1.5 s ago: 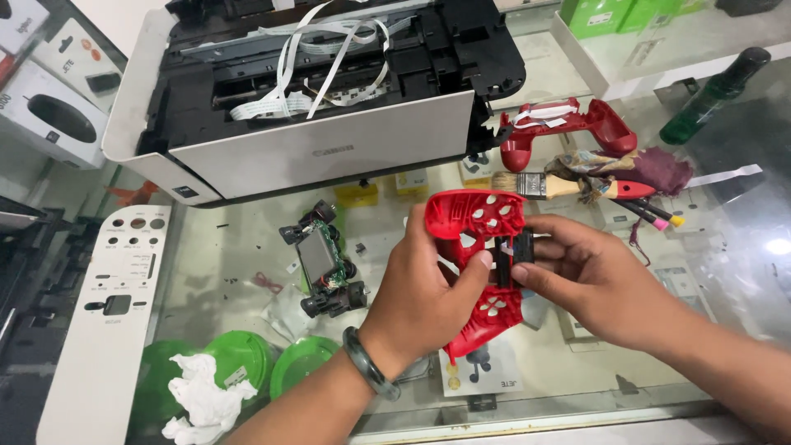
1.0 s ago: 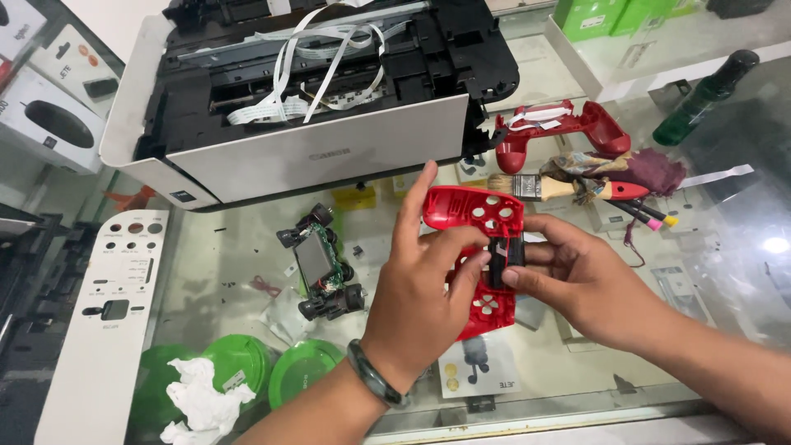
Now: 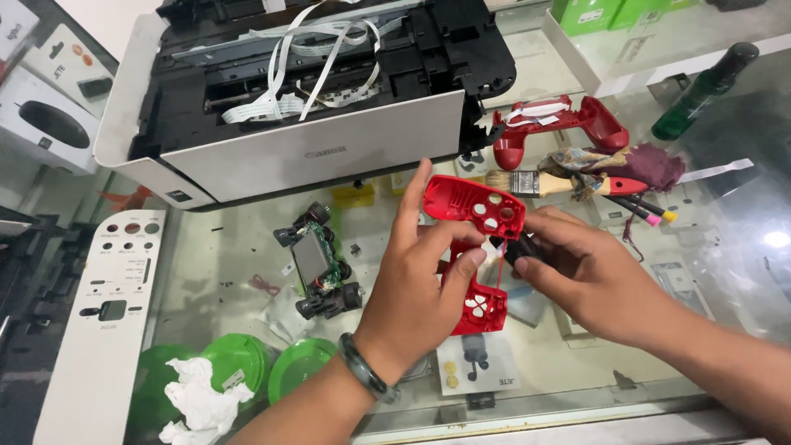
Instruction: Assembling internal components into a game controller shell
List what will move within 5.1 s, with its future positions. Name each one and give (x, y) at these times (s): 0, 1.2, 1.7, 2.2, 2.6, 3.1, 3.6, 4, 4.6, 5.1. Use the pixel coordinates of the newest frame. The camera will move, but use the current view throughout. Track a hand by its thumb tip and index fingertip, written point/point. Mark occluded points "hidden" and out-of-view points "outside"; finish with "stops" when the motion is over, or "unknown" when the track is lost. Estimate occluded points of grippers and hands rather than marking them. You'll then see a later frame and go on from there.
red controller front shell: (473, 256) (476, 244) (469, 238) (475, 241) stops
black controller touchpad: (522, 252) (510, 255) (504, 249) (509, 251) (517, 248) (523, 250) stops
left hand: (476, 253)/(481, 247) (508, 285)/(487, 228) (498, 276)/(486, 218) (500, 278)/(492, 225) (506, 281)/(484, 218) (493, 281)/(485, 218) (482, 276)/(484, 219) (483, 274)/(484, 221) (517, 292)/(494, 228) (490, 281)/(495, 228)
right hand: (518, 260)/(495, 225) (519, 267)/(517, 248) (516, 268)/(513, 245) (522, 266)/(518, 253) (524, 263)/(529, 254) (527, 261)/(534, 256) (531, 260)/(540, 257) (527, 265)/(539, 262) (525, 270)/(536, 263) (526, 262)/(521, 246)

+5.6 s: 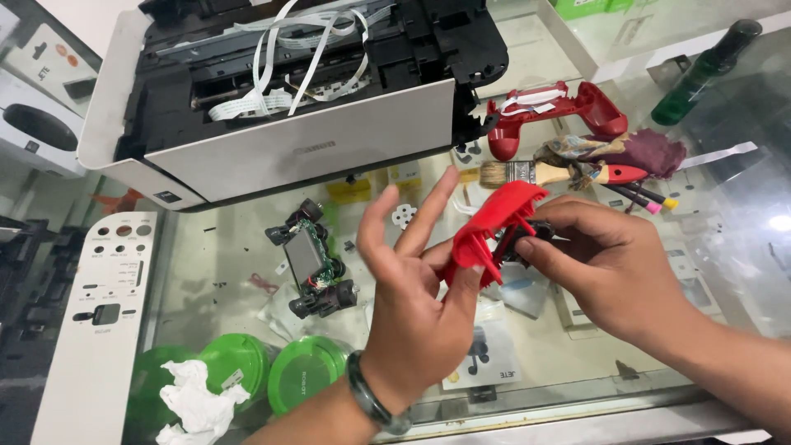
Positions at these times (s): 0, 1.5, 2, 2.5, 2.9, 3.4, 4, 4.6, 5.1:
red controller front shell: (491, 235) (476, 260) (472, 259) (465, 254) (461, 255) (451, 252) (445, 251) (486, 201) (480, 201)
black controller touchpad: (524, 240) (512, 249) (505, 248) (501, 239) (486, 241) (478, 230) (487, 240) (510, 223) (484, 231)
left hand: (475, 261)/(413, 200) (487, 248)/(490, 241) (483, 244)/(486, 239) (474, 235)/(477, 231) (468, 233)/(471, 205) (473, 229)/(483, 202) (481, 236)/(469, 221) (529, 275)/(482, 200) (467, 238)/(471, 220)
right hand: (525, 246)/(519, 228) (508, 254)/(500, 251) (497, 252)/(487, 253) (493, 241)/(490, 240) (483, 239)/(472, 245) (478, 232)/(470, 216) (492, 259)/(470, 237) (504, 258)/(511, 197) (516, 253)/(489, 217)

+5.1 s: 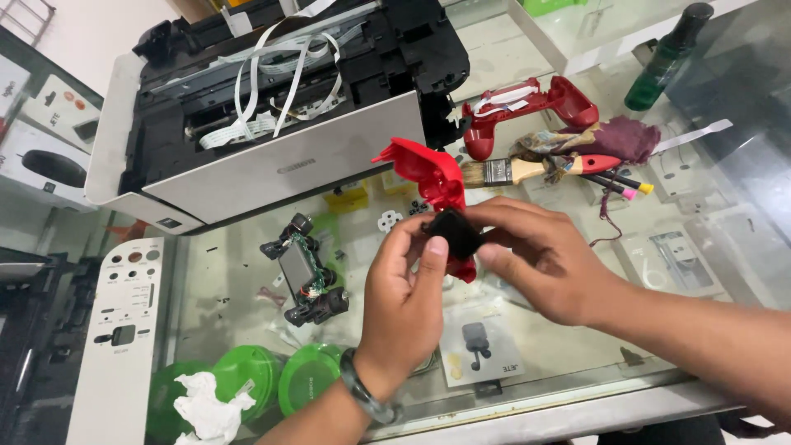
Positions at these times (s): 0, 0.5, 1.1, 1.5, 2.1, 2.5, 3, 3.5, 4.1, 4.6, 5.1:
red controller front shell: (447, 204) (468, 219) (489, 223) (493, 229) (485, 229) (487, 223) (495, 226) (492, 234) (504, 229) (508, 232) (506, 247)
black controller touchpad: (454, 232) (455, 257) (444, 255) (447, 254) (457, 270) (459, 251) (457, 250) (451, 246) (448, 250) (452, 253) (437, 237)
left hand: (436, 240)/(443, 222) (437, 249)/(457, 243) (424, 248)/(452, 233) (427, 247)/(454, 228) (435, 261)/(462, 222) (443, 246)/(459, 229) (444, 242)/(456, 238) (436, 238)/(445, 238) (436, 242)/(444, 242) (443, 247)/(451, 242) (425, 230)/(437, 229)
right hand: (483, 251)/(460, 218) (471, 240)/(509, 188) (491, 235)/(489, 187) (509, 225)/(499, 189) (499, 226)/(486, 196) (493, 228)/(496, 188) (492, 244)/(495, 234) (488, 239)/(482, 234) (492, 243)/(497, 227) (494, 247)/(494, 235) (488, 261)/(481, 259)

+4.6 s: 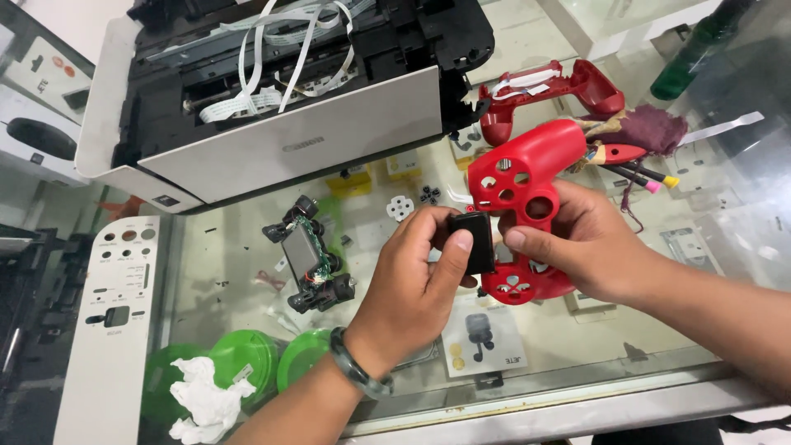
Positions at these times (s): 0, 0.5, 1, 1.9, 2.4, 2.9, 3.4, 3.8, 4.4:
red controller front shell: (526, 222) (523, 237) (533, 224) (533, 234) (524, 230) (509, 241) (515, 242) stops
black controller touchpad: (471, 242) (454, 225) (467, 236) (479, 249) (475, 249) (464, 248) stops
left hand: (463, 236)/(468, 230) (443, 217)/(452, 217) (457, 229)/(462, 227) (469, 238)/(483, 230) (474, 237)/(479, 233) (465, 238)/(471, 237) (480, 261)/(464, 240) (483, 252)/(455, 230) (458, 240)/(473, 241)
right hand: (511, 238)/(511, 225) (504, 252)/(496, 249) (515, 231)/(512, 231) (530, 248)/(505, 241) (519, 239)/(503, 239) (498, 251)/(493, 240) (506, 259)/(498, 258) (502, 260)/(495, 257) (511, 240)/(494, 250)

